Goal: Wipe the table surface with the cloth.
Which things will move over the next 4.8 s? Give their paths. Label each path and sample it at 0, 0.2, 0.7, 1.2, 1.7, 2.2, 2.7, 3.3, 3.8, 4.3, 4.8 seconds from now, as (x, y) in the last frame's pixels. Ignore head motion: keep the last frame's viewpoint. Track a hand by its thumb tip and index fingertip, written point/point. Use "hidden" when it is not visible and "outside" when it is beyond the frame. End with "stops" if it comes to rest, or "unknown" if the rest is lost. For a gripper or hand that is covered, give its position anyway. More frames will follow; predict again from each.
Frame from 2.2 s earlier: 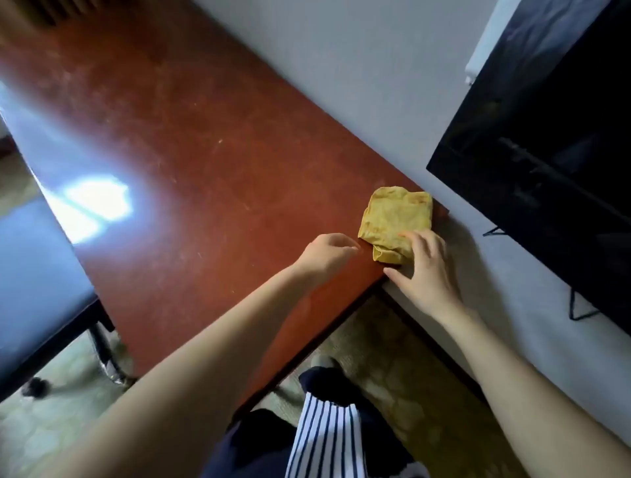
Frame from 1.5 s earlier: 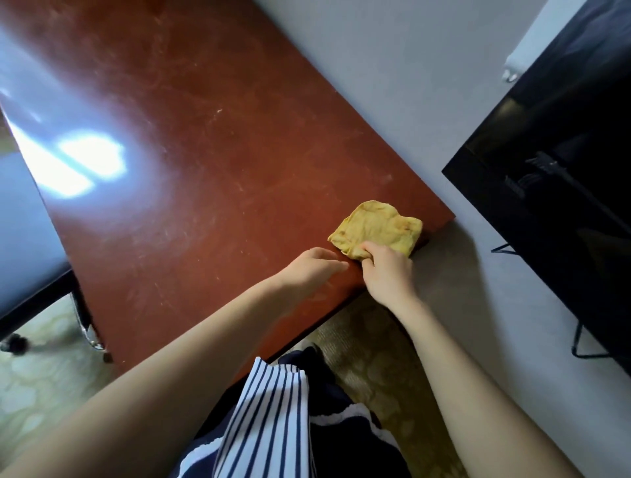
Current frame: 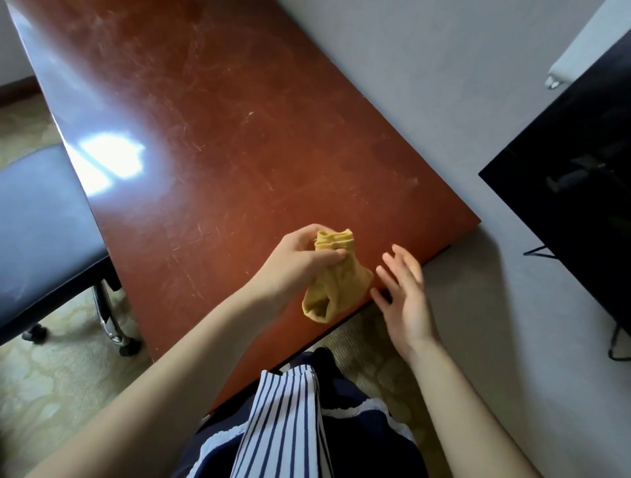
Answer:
yellow cloth: (335, 278) (366, 278) (443, 196) (350, 255) (429, 185) (347, 273) (433, 208) (318, 287) (210, 397) (217, 271) (156, 354)
left hand: (343, 251)/(345, 245) (375, 250)/(376, 246) (367, 258)/(367, 246) (313, 296)/(309, 275) (318, 304)/(313, 270) (288, 306)/(285, 271) (301, 310)/(295, 278) (224, 384)/(158, 332) (192, 451)/(152, 368) (161, 422)/(106, 375) (115, 401)/(71, 388)
right hand: (390, 255)/(389, 243) (400, 270)/(357, 276) (428, 214)/(432, 200) (346, 291)/(333, 257) (410, 194)/(420, 176) (347, 311)/(332, 274) (422, 226)/(424, 202) (299, 318)/(301, 281) (219, 435)/(192, 402) (221, 297)/(204, 272) (170, 397)/(140, 380)

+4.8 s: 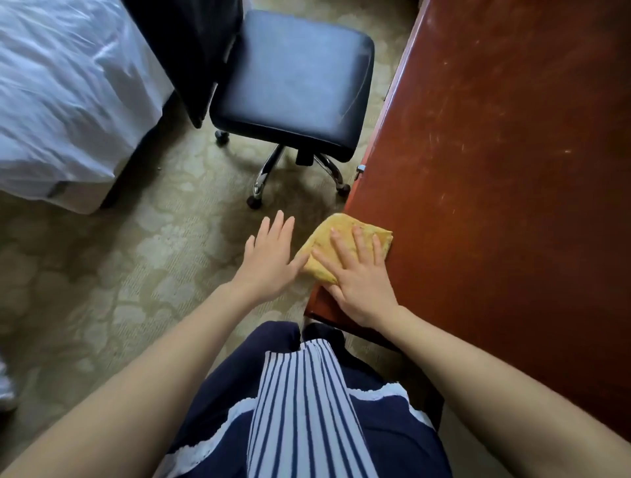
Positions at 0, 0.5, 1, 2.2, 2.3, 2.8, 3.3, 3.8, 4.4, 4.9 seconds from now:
yellow cloth: (344, 247) (432, 294) (431, 222) (518, 282) (495, 293) (580, 365) outside (530, 288) outside (573, 324)
left hand: (306, 249)/(289, 212) (370, 281)/(346, 224) (347, 299)/(348, 225) (398, 306)/(413, 234) (407, 310)/(424, 234) (451, 323)/(482, 245) stops
right hand: (322, 281)/(314, 250) (431, 329)/(414, 296) (400, 240)/(409, 211) (483, 285)/(499, 262) (462, 305)/(475, 276) (547, 382)/(573, 355) (618, 306)/outside (505, 304)/(517, 284) outside (533, 326)/(554, 308)

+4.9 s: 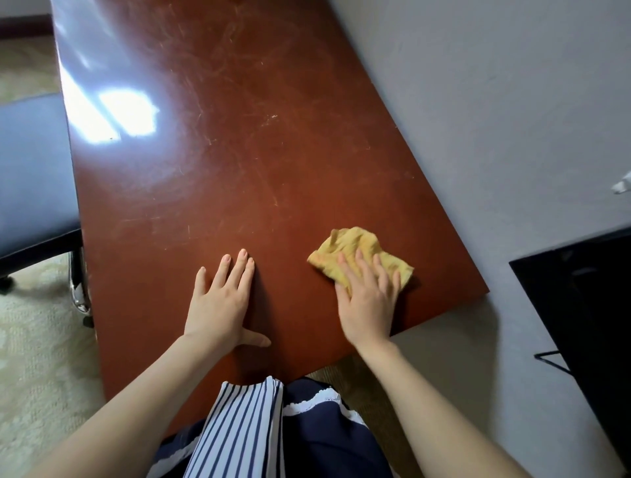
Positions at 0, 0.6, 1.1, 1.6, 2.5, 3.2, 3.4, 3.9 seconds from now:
yellow cloth: (357, 259) (452, 268) (417, 188) (294, 233) (300, 182) (276, 268) (293, 229) (195, 226)
left hand: (273, 341)/(249, 252) (273, 341)/(248, 253) (274, 339)/(250, 252) (272, 339)/(246, 251) (236, 291)/(207, 255) (166, 305)/(111, 279) (162, 309)/(106, 278) (144, 331)/(103, 278)
right hand: (334, 283)/(339, 256) (433, 281)/(444, 261) (394, 181)/(402, 172) (283, 254)/(280, 236) (277, 193)/(279, 178) (283, 298)/(264, 275) (296, 252)/(280, 228) (173, 250)/(170, 226)

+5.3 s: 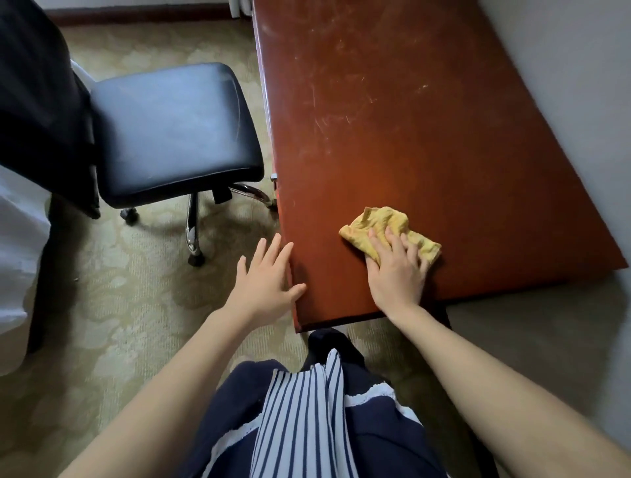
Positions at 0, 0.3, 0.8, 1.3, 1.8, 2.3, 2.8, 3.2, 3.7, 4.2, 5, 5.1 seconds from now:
yellow cloth: (387, 238) (326, 274) (289, 229) (292, 124) (355, 196) (309, 183) (323, 128) (411, 168) (315, 223) (420, 223) (360, 183) (346, 199)
left hand: (303, 279)/(288, 235) (239, 297)/(236, 251) (222, 248)/(227, 206) (250, 140)/(261, 110) (282, 138)/(314, 109) (295, 126)/(324, 106) (294, 98)/(324, 86) (316, 127)/(345, 107) (310, 154)/(362, 130) (323, 155)/(371, 136) (333, 147)/(370, 140) (336, 145)/(369, 140)
right hand: (365, 257)/(370, 233) (305, 298)/(312, 267) (272, 249)/(280, 219) (269, 131)/(281, 113) (331, 194)/(358, 188) (281, 178)/(305, 173) (313, 145)/(316, 120) (387, 172)/(410, 160) (288, 235)/(311, 209) (396, 233)/(420, 211) (334, 181)/(350, 180) (318, 197)/(336, 196)

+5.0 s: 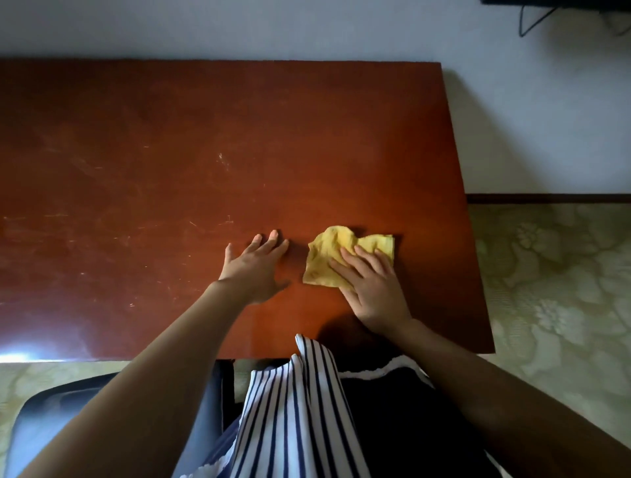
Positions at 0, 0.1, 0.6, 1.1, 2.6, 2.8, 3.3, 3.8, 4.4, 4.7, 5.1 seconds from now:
yellow cloth: (345, 256) (361, 275) (435, 245) (407, 178) (367, 169) (336, 137) (287, 180) (383, 164) (330, 69) (270, 98) (352, 107)
left hand: (293, 278)/(288, 233) (291, 274)/(288, 234) (299, 274)/(289, 230) (301, 279)/(289, 230) (292, 239)/(278, 222) (279, 203)/(265, 193) (276, 173)/(267, 159) (311, 166)/(298, 144) (308, 164)/(297, 143) (305, 164)/(294, 151) (306, 164)/(296, 145)
right hand: (341, 285)/(333, 265) (360, 306)/(350, 285) (435, 274)/(422, 246) (387, 192)/(388, 175) (366, 189)/(356, 168) (329, 155)/(325, 138) (281, 219)/(274, 213) (392, 188)/(373, 166) (322, 85)/(317, 71) (272, 114)/(257, 103) (361, 129)/(344, 112)

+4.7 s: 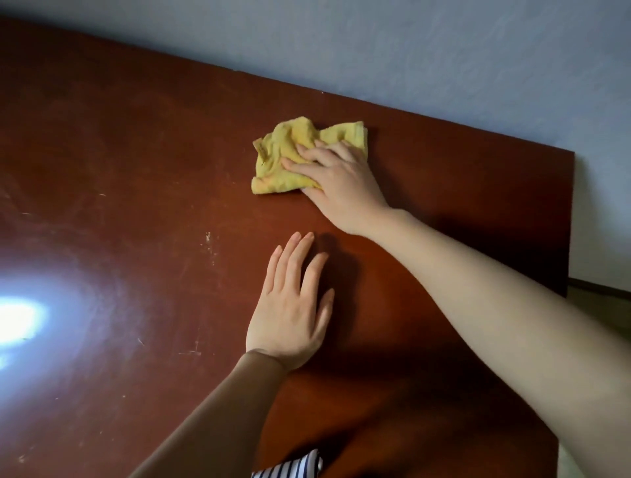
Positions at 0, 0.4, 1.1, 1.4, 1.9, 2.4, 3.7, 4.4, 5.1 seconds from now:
yellow cloth: (304, 156) (423, 200) (460, 136) (341, 105) (264, 153) (449, 155) (365, 249) (249, 121) (322, 290)
left hand: (330, 285)/(319, 250) (331, 284)/(324, 244) (337, 288)/(332, 248) (336, 288)/(332, 246) (335, 287)/(331, 248) (334, 287)/(331, 250) (297, 306)/(296, 260) (236, 326)/(231, 284) (301, 369)/(257, 274)
right hand: (300, 182)/(282, 157) (427, 235)/(409, 204) (438, 155)/(442, 127) (332, 133)/(324, 103) (269, 180)/(243, 158) (440, 180)/(431, 151) (362, 282)/(345, 250) (230, 154)/(225, 121) (341, 327)/(309, 307)

